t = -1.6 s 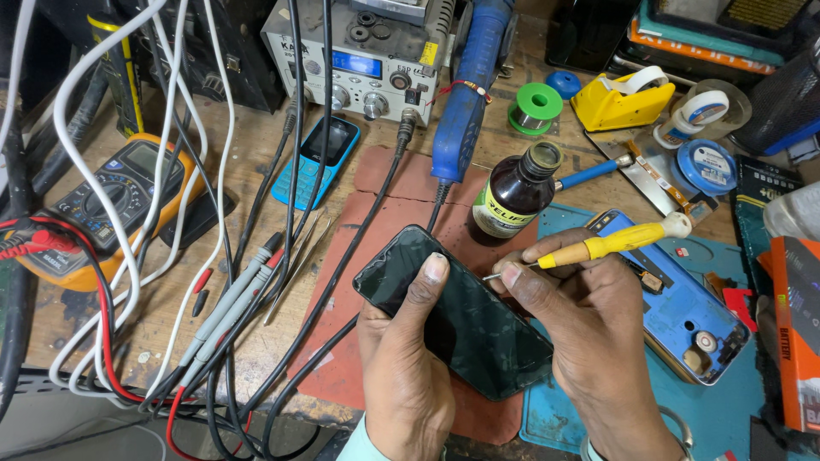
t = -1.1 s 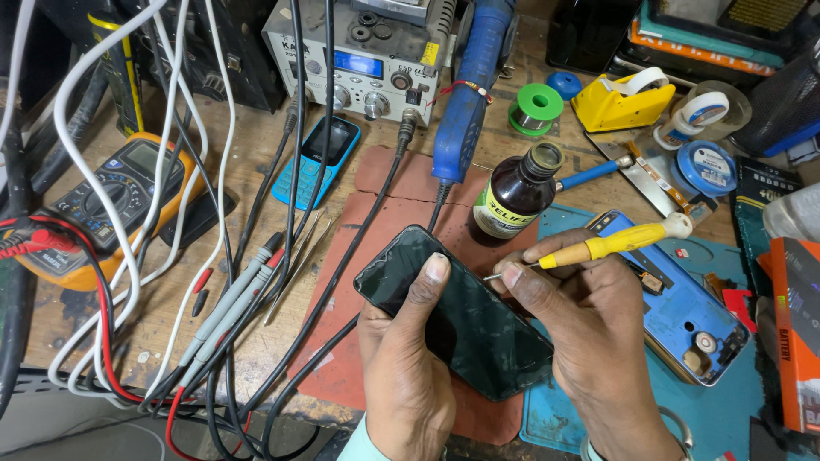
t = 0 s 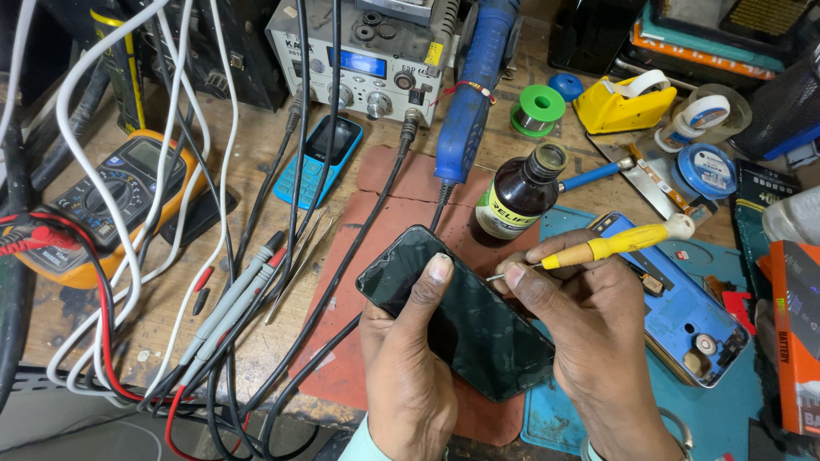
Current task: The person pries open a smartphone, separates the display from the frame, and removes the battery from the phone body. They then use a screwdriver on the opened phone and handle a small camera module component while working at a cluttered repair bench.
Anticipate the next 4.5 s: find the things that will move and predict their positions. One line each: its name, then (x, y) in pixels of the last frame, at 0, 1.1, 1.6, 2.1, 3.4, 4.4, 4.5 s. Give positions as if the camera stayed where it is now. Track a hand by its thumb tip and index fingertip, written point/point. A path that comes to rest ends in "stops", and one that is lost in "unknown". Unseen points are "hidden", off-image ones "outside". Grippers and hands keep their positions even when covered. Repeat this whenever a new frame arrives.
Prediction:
opened black smartphone: (456, 312) (457, 313) (454, 314) (454, 315) (454, 315) (471, 312) (476, 311)
yellow screwdriver: (603, 247) (604, 248) (601, 248) (601, 248) (602, 248) (673, 279) (710, 283)
right hand: (523, 274)/(532, 257) (524, 275)/(533, 257) (521, 276)/(530, 259) (521, 275)/(531, 260) (520, 275)/(532, 258) (582, 271)/(601, 261) (629, 262)/(640, 256)

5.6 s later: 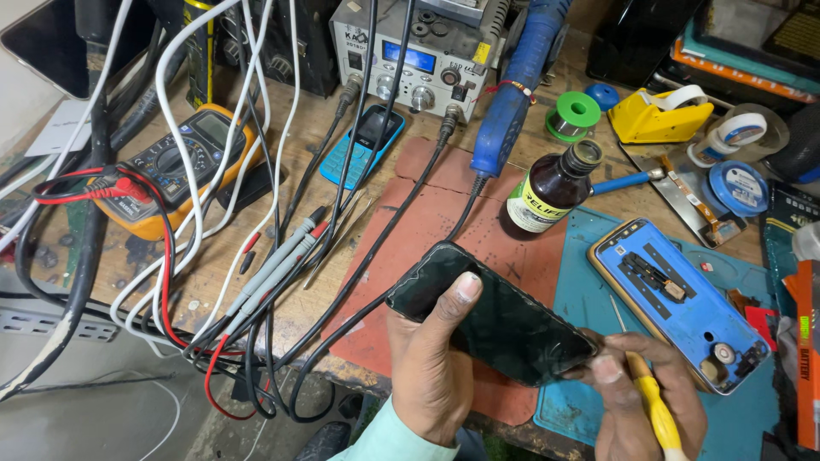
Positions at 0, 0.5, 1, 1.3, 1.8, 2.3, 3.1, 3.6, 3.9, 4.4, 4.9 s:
opened black smartphone: (492, 315) (492, 309) (491, 312) (490, 314) (488, 314) (487, 315) (500, 322) (497, 330) (494, 334) (493, 334) (499, 310)
yellow screwdriver: (646, 388) (638, 387) (637, 391) (638, 395) (635, 395) (632, 393) (635, 401) (575, 428) (557, 432) (558, 428) (599, 380)
left hand: (468, 285)/(458, 269) (476, 273)/(468, 265) (470, 275)/(464, 264) (470, 280)/(465, 273) (468, 282)/(460, 273) (466, 284)/(458, 269) (482, 319)/(470, 299) (437, 351)/(445, 320) (460, 373)/(440, 332) (455, 369)/(440, 334) (474, 316)/(449, 283)
right hand: (610, 359)/(615, 346) (579, 359)/(607, 337) (578, 359)/(607, 342) (579, 364)/(606, 346) (574, 364)/(602, 343) (572, 368)/(601, 346) (558, 361)/(597, 349) (549, 380)/(558, 391) (532, 406)/(545, 387) (537, 405)/(547, 396) (560, 347)/(582, 338)

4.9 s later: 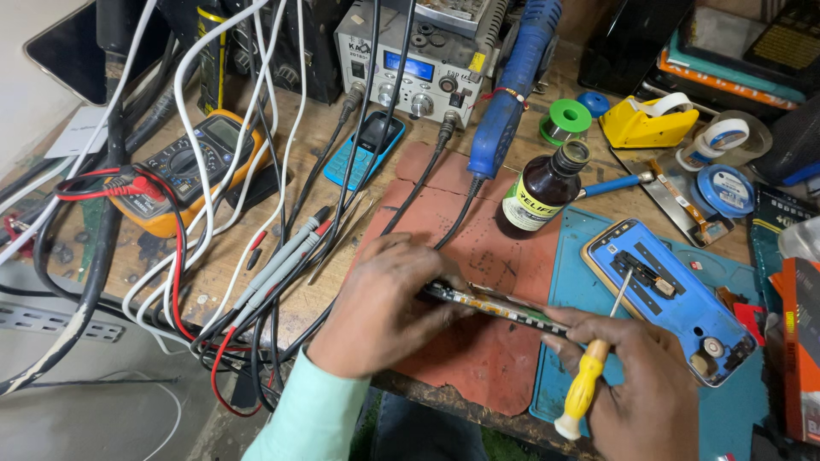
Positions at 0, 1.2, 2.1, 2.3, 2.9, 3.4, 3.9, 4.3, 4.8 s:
opened black smartphone: (497, 309) (493, 335) (485, 329) (486, 330) (485, 332) (485, 332) (483, 332) stops
yellow screwdriver: (591, 368) (539, 418) (635, 381) (626, 366) (622, 358) stops
small black speaker module: (644, 275) (644, 275) (644, 275) (644, 275) (640, 276) (721, 314) (571, 358) (612, 351) (567, 360)
left hand: (472, 313)/(447, 281) (472, 379)/(447, 330) (471, 373)/(455, 314) (505, 390)/(469, 310) (501, 384)/(465, 314) (501, 381)/(458, 315) (493, 378)/(452, 320) (530, 411)/(495, 339) (549, 431)/(523, 361)
right hand: (557, 345)/(578, 336) (524, 400)/(539, 384) (615, 413)/(649, 431) (624, 389)/(660, 403) (652, 298)/(665, 279) (682, 299)/(706, 295) (592, 404)/(599, 389) (604, 376)/(633, 327) (573, 388)/(583, 337)

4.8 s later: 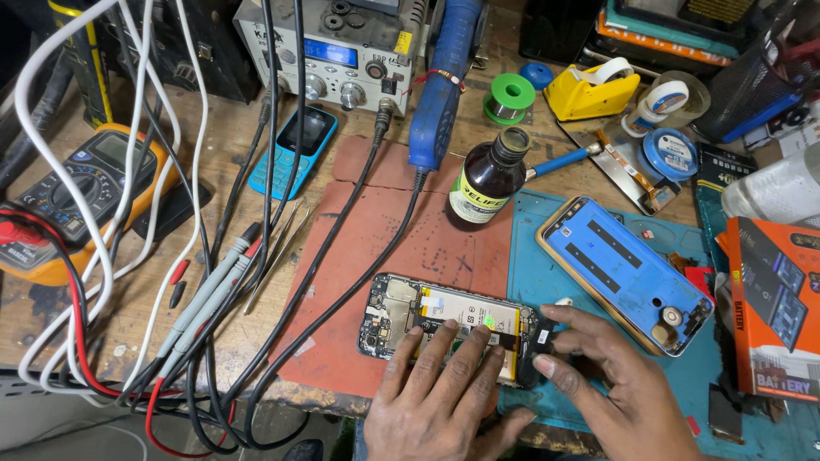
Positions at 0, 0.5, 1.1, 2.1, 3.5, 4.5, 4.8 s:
small black speaker module: (536, 350) (531, 347) (527, 343) (516, 343) (525, 352) stops
left hand: (526, 417)/(494, 352) (528, 426)/(510, 367) (530, 433)/(516, 374) (506, 400)/(504, 365) (508, 403)/(511, 378) (509, 403)/(512, 376) (510, 398)/(510, 365)
right hand: (545, 368)/(551, 316) (538, 365)/(536, 308) (536, 367)/(541, 317) (530, 313)/(521, 313) (544, 362)/(532, 329) (547, 349)/(535, 325) (540, 347)/(537, 311)

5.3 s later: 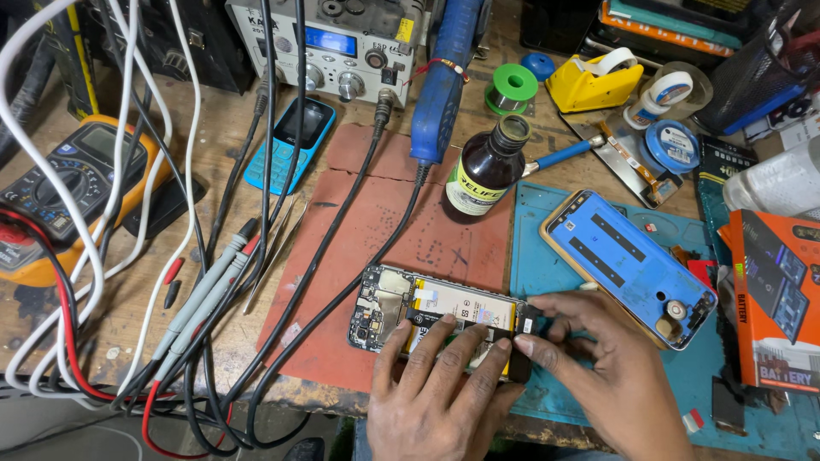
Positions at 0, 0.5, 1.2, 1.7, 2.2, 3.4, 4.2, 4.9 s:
opened black smartphone: (443, 320) (440, 320) (440, 321) (440, 321) (443, 323) (415, 328) stops
small black speaker module: (524, 341) (547, 412) (523, 418) (519, 419) (555, 319) hidden hidden hidden
left hand: (515, 392)/(499, 346) (509, 409)/(504, 375) (492, 411)/(493, 403) (506, 412)/(497, 396) (478, 381)/(398, 306) (431, 373)/(326, 268) (430, 376)/(336, 271) (437, 373)/(339, 272)
right hand: (529, 345)/(538, 306) (582, 455)/(582, 436) (550, 445)/(561, 435) (560, 428)/(578, 394) (572, 325)/(586, 297) (722, 261)/(715, 187) (755, 182)/(739, 128) (790, 162)/(765, 114)

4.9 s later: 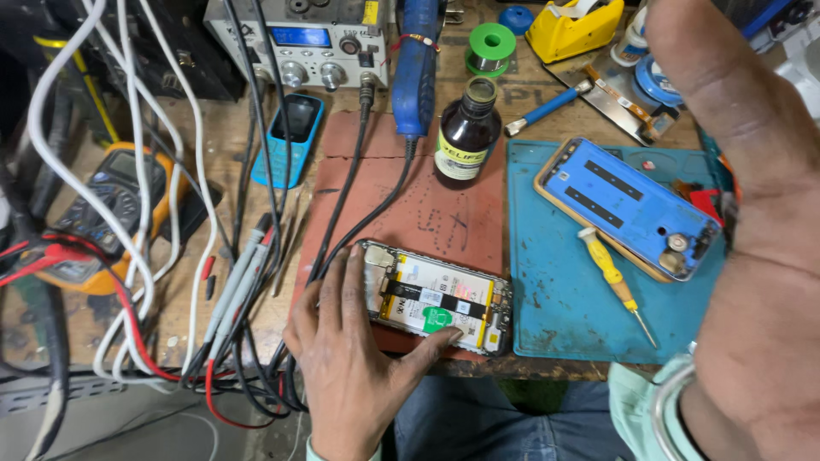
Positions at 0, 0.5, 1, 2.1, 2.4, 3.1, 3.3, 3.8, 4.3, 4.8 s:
small black speaker module: hidden hidden (525, 322) (508, 320) (508, 320) (510, 319) (509, 321) (511, 323) (519, 336) (523, 336)
left hand: (457, 334)/(354, 255) (447, 331)/(344, 245) (459, 350)/(358, 256) (462, 349)/(367, 257) (465, 350)/(366, 258) (465, 347)/(373, 255) (459, 345)/(379, 259) (504, 375)/(497, 357) (500, 378)/(501, 365) (497, 377)/(503, 364)
right hand: (772, 78)/(748, 32) (814, 114)/(780, 71) (534, 349)/(529, 312) (519, 329)/(509, 271) (515, 332)/(512, 277) (510, 337)/(512, 280) (505, 340)/(509, 276) (522, 315)/(521, 288) (538, 328)/(532, 307) (533, 327)/(533, 305)

